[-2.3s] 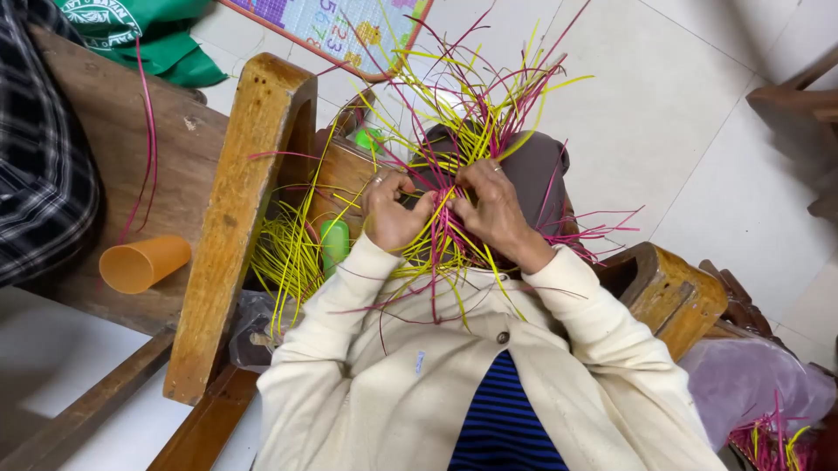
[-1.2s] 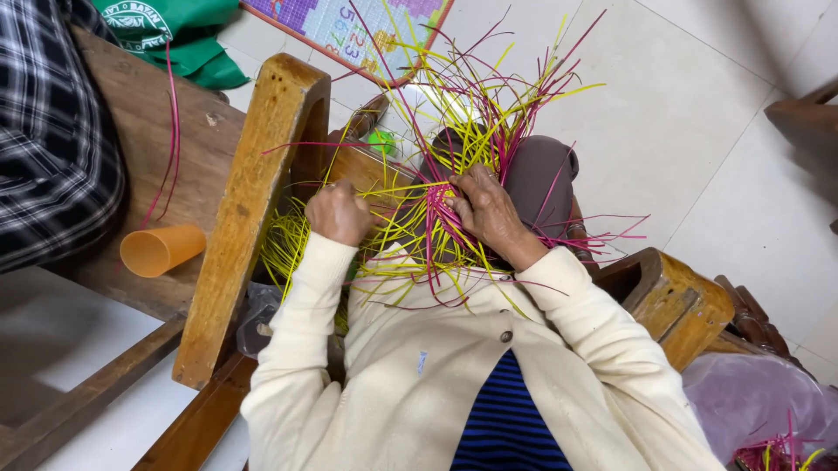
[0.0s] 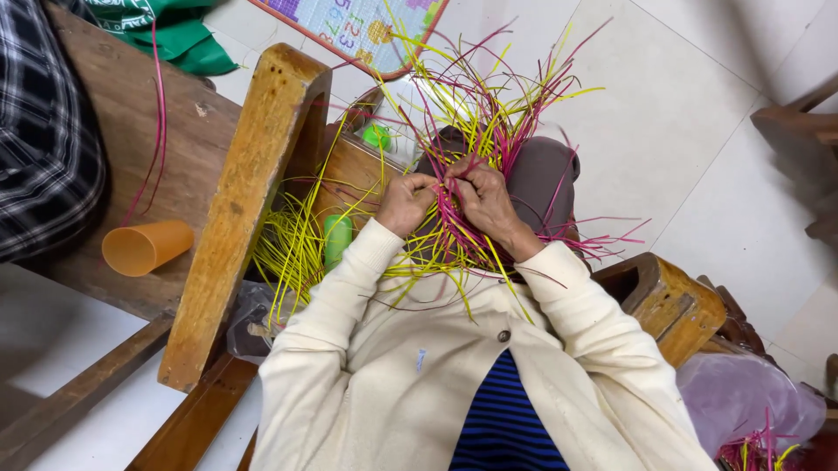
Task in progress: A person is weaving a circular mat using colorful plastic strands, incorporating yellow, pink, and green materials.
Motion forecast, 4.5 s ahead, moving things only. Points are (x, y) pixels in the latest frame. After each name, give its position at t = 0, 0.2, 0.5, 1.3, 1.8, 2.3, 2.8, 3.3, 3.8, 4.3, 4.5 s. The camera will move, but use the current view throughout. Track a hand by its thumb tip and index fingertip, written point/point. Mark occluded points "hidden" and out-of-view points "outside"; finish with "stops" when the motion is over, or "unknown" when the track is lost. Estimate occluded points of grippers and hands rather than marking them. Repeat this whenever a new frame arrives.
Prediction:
left hand: (434, 189)/(442, 187) (436, 191)/(444, 186) (433, 193)/(441, 192) (446, 186)/(452, 180) (454, 185)/(453, 193) (449, 179)/(454, 175) (451, 181)/(459, 179) (456, 187)/(460, 187) (455, 187)/(459, 182) stops
right hand: (450, 177)/(445, 180) (442, 183)/(441, 180) (444, 194)/(442, 192) (454, 181)/(455, 178) (468, 178)/(464, 176) (457, 174)/(456, 168) (457, 175)/(456, 169) (460, 177)/(463, 180) (465, 175)/(464, 175) (458, 175)/(459, 167) (461, 192)/(455, 188)

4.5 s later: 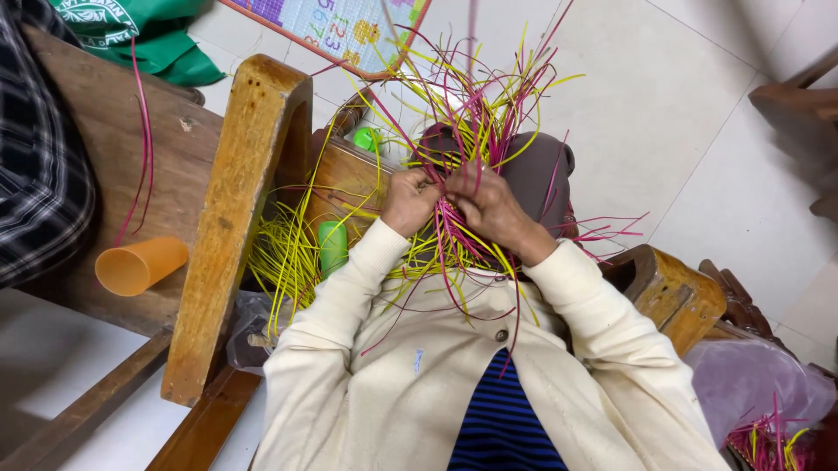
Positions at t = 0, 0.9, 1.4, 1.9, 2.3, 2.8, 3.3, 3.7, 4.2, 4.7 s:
left hand: (439, 185)/(447, 186) (448, 185)/(444, 193) (448, 185)/(452, 184) (447, 183)/(454, 187) (450, 184)/(449, 191) (460, 185)/(457, 192) (453, 183)/(452, 189) (446, 186)/(447, 191) (456, 186)/(453, 191) (454, 185)/(448, 196)
right hand: (449, 195)/(442, 191) (464, 186)/(464, 187) (456, 177)/(456, 177) (473, 201)/(471, 208) (508, 117)/(503, 121) (440, 267)/(443, 257) (455, 199)/(462, 189) (457, 199)/(459, 198) (462, 193)/(463, 190) (461, 186)/(465, 182)

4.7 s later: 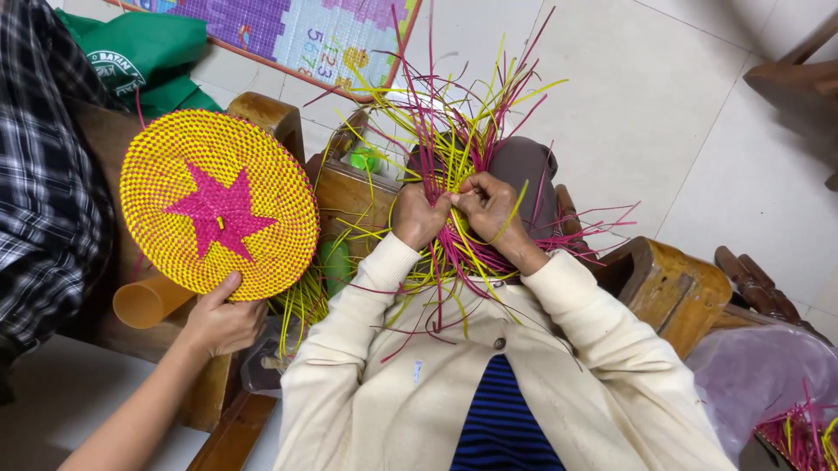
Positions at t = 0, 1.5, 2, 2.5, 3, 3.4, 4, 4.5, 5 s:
unfinished yellow and pink woven mat with loose strands: (456, 187) (450, 185) (449, 183) (455, 186) (452, 182) (452, 185) (508, 205) (533, 208) (462, 185)
left hand: (448, 197)/(443, 207) (438, 193)/(438, 192) (441, 190)/(437, 190) (444, 194)/(439, 195) (443, 190)/(438, 189) (440, 194)/(447, 190) (501, 212)/(505, 205) (532, 209)/(524, 208) (448, 185)/(436, 188)
right hand: (454, 197)/(458, 193) (447, 195)/(442, 186) (447, 190)/(444, 186) (447, 192)/(440, 184) (449, 190)/(445, 183) (452, 191)/(450, 178) (504, 212)/(506, 200) (529, 222)/(529, 221) (413, 245)/(407, 248)

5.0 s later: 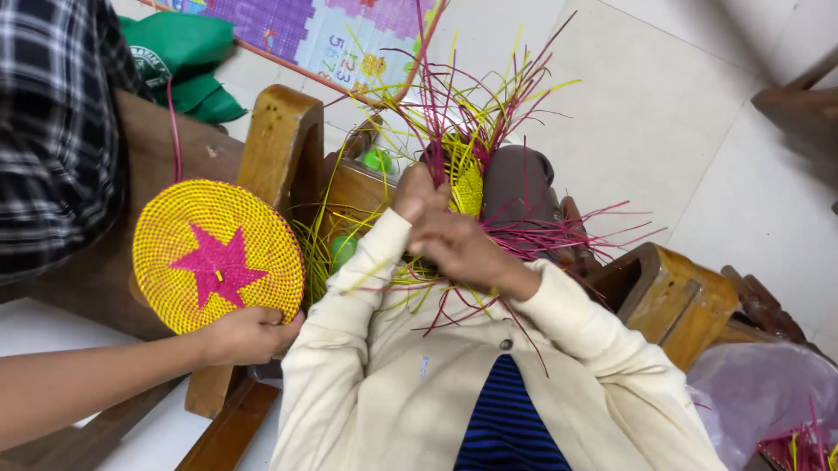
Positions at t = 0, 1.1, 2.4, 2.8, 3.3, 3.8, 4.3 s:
right hand: (413, 245)/(407, 247) (451, 198)/(449, 206) (455, 195)/(458, 197) (462, 164)/(466, 162) (463, 186)/(463, 179) (456, 241)/(456, 246) (463, 237)/(463, 237)

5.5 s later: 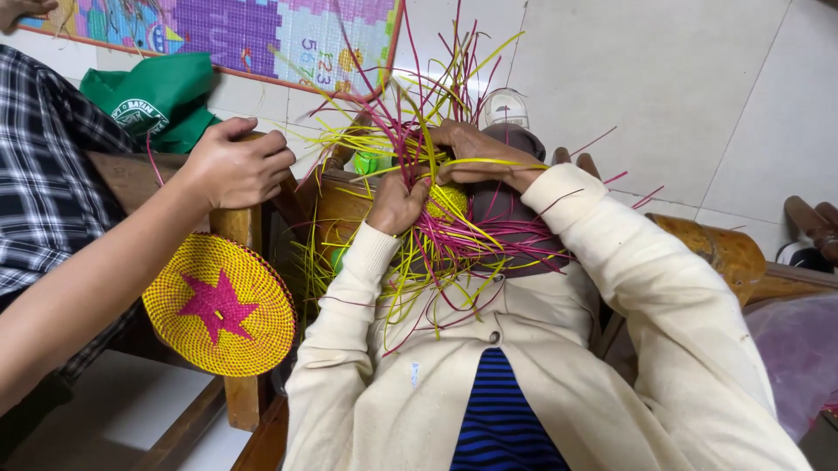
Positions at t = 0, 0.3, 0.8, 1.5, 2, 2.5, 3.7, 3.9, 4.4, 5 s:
left hand: (427, 181)/(434, 174) (426, 181)/(432, 179) (425, 186)/(431, 188) (426, 183)/(432, 185) (426, 188)/(432, 191) (421, 184)/(428, 188) (416, 194)/(421, 197) stops
right hand: (430, 182)/(420, 158) (430, 177)/(422, 148) (420, 182)/(416, 166) (438, 181)/(425, 156) (431, 171)/(431, 152) (442, 173)/(416, 151) (428, 197)/(417, 189) (429, 201)/(424, 204) (418, 216)/(420, 216) (430, 171)/(432, 177)

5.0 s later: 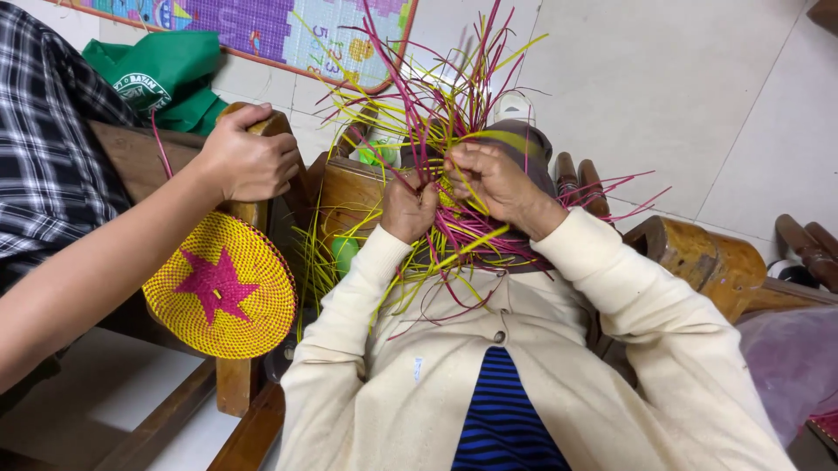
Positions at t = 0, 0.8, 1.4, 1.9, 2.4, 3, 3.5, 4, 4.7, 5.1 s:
unfinished yellow and pink woven mat with loose strands: (449, 188) (445, 175) (444, 175) (446, 176) (445, 180) (440, 180) (448, 179) (430, 186) (427, 194) (431, 198)
left hand: (431, 185)/(431, 186) (423, 180)/(428, 179) (425, 182)/(434, 186) (424, 179)/(432, 186) (425, 180)/(430, 178) (424, 181)/(433, 180) (434, 184)/(439, 189) (415, 179)/(422, 184) (407, 191)/(415, 194) (408, 190)/(415, 194)
right hand: (446, 157)/(447, 163) (438, 212)/(441, 221) (452, 201)/(461, 203) (444, 199)/(447, 206) (456, 139)/(446, 154) (432, 189)/(437, 188) (434, 194)/(436, 184) (443, 176)/(418, 178) (421, 189)/(414, 184) (407, 188)/(402, 184)

